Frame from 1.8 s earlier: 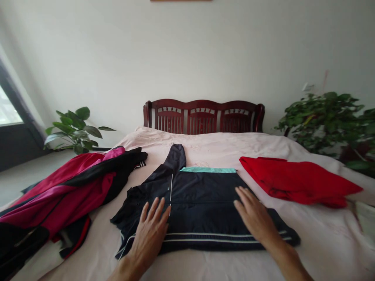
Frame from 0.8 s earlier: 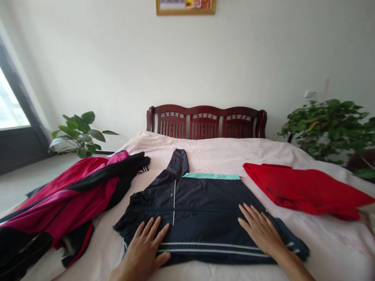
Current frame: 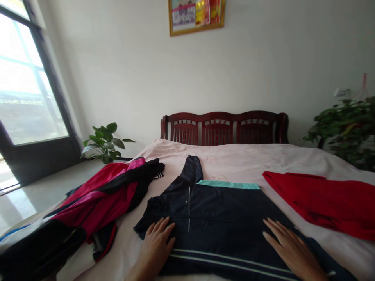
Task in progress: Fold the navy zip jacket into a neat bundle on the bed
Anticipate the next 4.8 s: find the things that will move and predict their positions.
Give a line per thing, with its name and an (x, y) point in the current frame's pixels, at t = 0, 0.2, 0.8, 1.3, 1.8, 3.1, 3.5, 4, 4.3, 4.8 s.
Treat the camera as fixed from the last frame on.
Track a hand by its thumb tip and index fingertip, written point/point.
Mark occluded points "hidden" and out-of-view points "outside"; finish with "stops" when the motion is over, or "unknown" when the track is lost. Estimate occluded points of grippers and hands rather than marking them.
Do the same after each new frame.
navy zip jacket: (223, 228) (223, 228) (223, 228) (223, 228) (223, 228) (223, 228) (223, 228) (223, 228) (223, 228) (217, 215)
left hand: (173, 237)/(175, 223) (172, 237)/(175, 224) (172, 238)/(175, 223) (172, 239)/(175, 223) (172, 238)/(176, 224) (172, 239)/(175, 224) (172, 239)/(175, 224) (172, 238)/(175, 224) (179, 205)/(179, 200) (191, 182)/(195, 180)
right hand: (269, 240)/(261, 231) (272, 241)/(262, 232) (274, 241)/(262, 233) (272, 241)/(264, 234) (268, 236)/(262, 226) (267, 234)/(261, 224) (265, 232)/(262, 221) (267, 238)/(261, 227) (252, 210)/(248, 203) (226, 186)/(221, 178)

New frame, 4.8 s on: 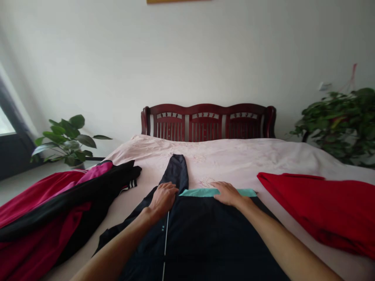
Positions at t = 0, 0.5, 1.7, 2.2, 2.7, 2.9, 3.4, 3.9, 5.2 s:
navy zip jacket: (206, 237) (206, 243) (207, 254) (202, 258) (205, 268) (205, 270) (206, 269) (206, 271) (205, 280)
left hand: (172, 194)/(178, 190) (165, 192)/(158, 185) (156, 222)/(160, 213) (152, 243)/(158, 243) (150, 226)/(146, 234) (153, 226)/(147, 236) (154, 223)/(147, 236) (151, 235)/(144, 236) (152, 236)/(143, 244)
right hand: (217, 195)/(211, 184) (225, 197)/(219, 196) (212, 247)/(200, 227) (185, 191)/(186, 193) (201, 180)/(197, 180) (220, 184)/(215, 181) (251, 197)/(247, 202) (261, 212)/(256, 204) (252, 200)/(257, 198)

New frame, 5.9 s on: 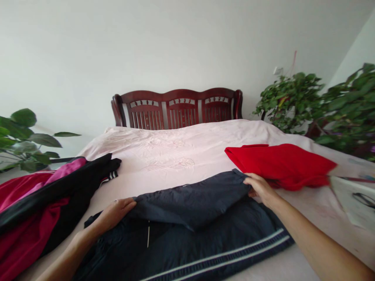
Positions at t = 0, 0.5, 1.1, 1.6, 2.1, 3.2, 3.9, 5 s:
left hand: (137, 201)/(133, 211) (148, 206)/(152, 199) (139, 209)/(140, 195) (135, 208)/(139, 195) (168, 221)/(167, 201) outside outside outside/(94, 260)
right hand: (242, 181)/(239, 176) (207, 183)/(204, 170) (179, 207)/(175, 190) (179, 242)/(174, 217) (179, 240)/(173, 218) (184, 232)/(181, 212) (184, 233)/(182, 212) (174, 240)/(174, 217)

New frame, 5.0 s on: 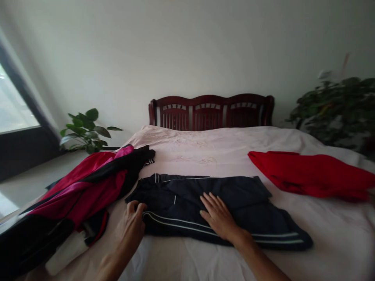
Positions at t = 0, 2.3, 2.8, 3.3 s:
navy zip jacket: (210, 209) (208, 209) (200, 204) (179, 205)
left hand: (139, 221)/(147, 209) (231, 212)/(231, 200) (230, 186)/(231, 179) (170, 186)/(186, 187)
right hand: (201, 212)/(200, 198) (267, 195)/(266, 198) (242, 170)/(236, 168) (190, 194)/(189, 185)

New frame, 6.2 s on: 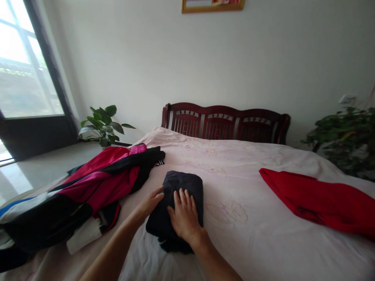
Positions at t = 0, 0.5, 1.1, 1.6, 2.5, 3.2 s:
right hand: (169, 206)/(176, 192) (156, 228)/(164, 207) (151, 252)/(156, 223) (154, 250)/(156, 222) (176, 220)/(172, 207) (193, 176)/(194, 179)

